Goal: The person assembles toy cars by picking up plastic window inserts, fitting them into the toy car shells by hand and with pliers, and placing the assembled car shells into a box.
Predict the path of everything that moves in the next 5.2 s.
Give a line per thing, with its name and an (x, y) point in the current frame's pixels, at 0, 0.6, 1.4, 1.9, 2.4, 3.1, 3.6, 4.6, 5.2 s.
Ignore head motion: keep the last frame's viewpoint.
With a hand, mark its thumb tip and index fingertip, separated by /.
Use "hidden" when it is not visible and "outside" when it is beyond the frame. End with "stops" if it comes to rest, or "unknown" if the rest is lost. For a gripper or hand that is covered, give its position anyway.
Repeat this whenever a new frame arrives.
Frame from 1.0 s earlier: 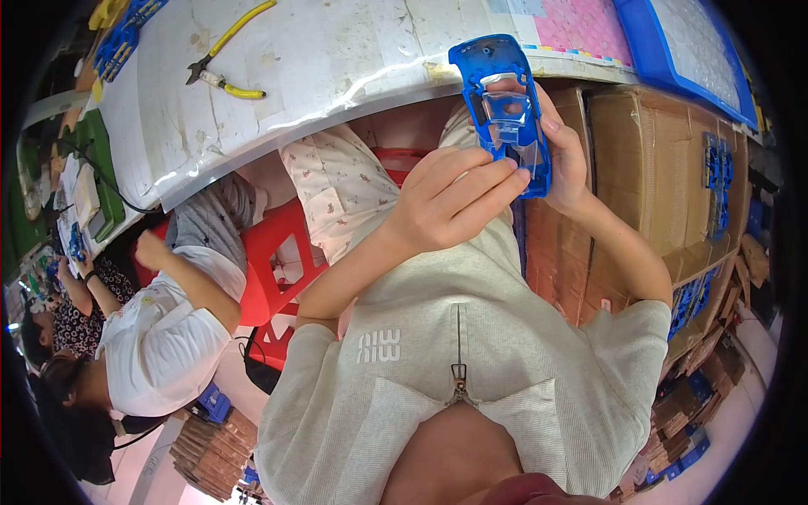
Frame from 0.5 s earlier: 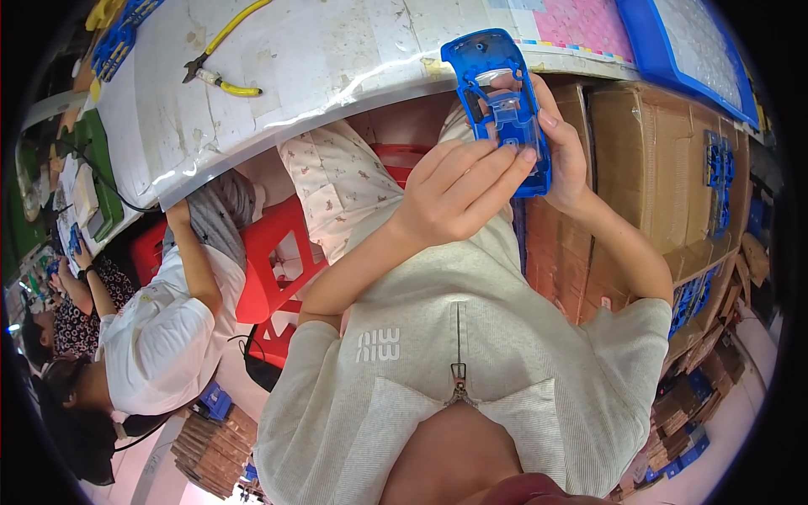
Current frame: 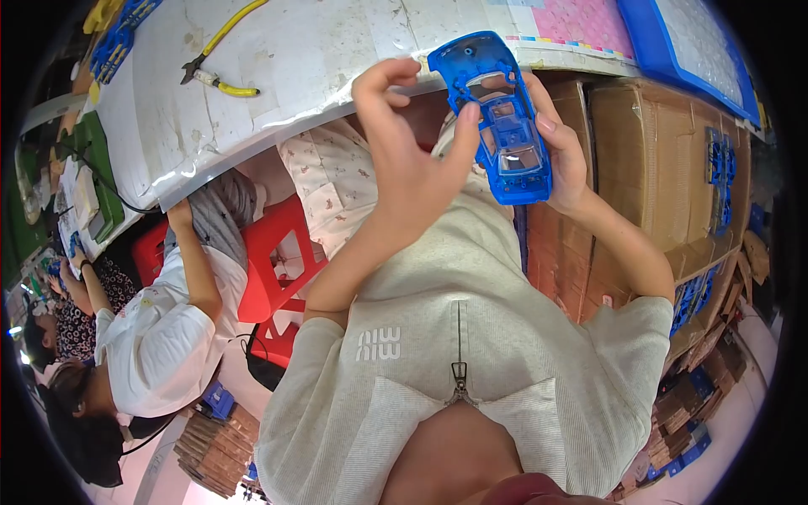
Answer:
blue toy car shell: (496, 116) (483, 115) (484, 118) (487, 116) (488, 110) (459, 91) (456, 99) (159, 122) (149, 133)
clear plastic window insert: (504, 124) (487, 122) (490, 124) (494, 122) (493, 114) (469, 95) (467, 102) hidden hidden
blue toy car shell: hidden hidden hidden hidden hidden hidden hidden (715, 157) (737, 175)
left hand: (461, 102)/(412, 62) (464, 95)/(450, 85) (478, 108)/(469, 99) (483, 105)/(479, 98) (484, 97)/(476, 84) (455, 76)/(439, 65) (456, 89)/(448, 86) (151, 115)/(149, 128) outside
right hand: (542, 109)/(491, 85) (493, 113)/(478, 95) (496, 107)/(494, 109) (502, 105)/(497, 100) (504, 98)/(499, 93) (489, 110)/(470, 99) (491, 116)/(481, 111) (709, 165)/(719, 171) (730, 181)/(738, 199)

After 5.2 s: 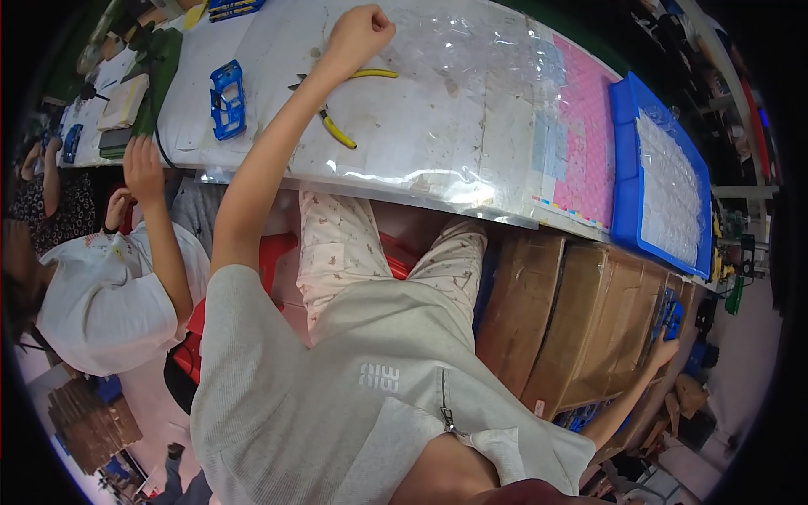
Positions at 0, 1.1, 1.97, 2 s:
blue toy car shell: (673, 319) (542, 208) (534, 229) (536, 229)
clear plastic window insert: hidden (446, 83) (528, 259) (529, 258)
left hand: (400, 36)/(385, 32) (437, 105)/(442, 95) (498, 291)/(512, 291) (503, 289)/(517, 290)
right hand: (665, 324)/(670, 338) (565, 225)/(531, 207) (565, 227)/(530, 214) (564, 227)/(530, 214)

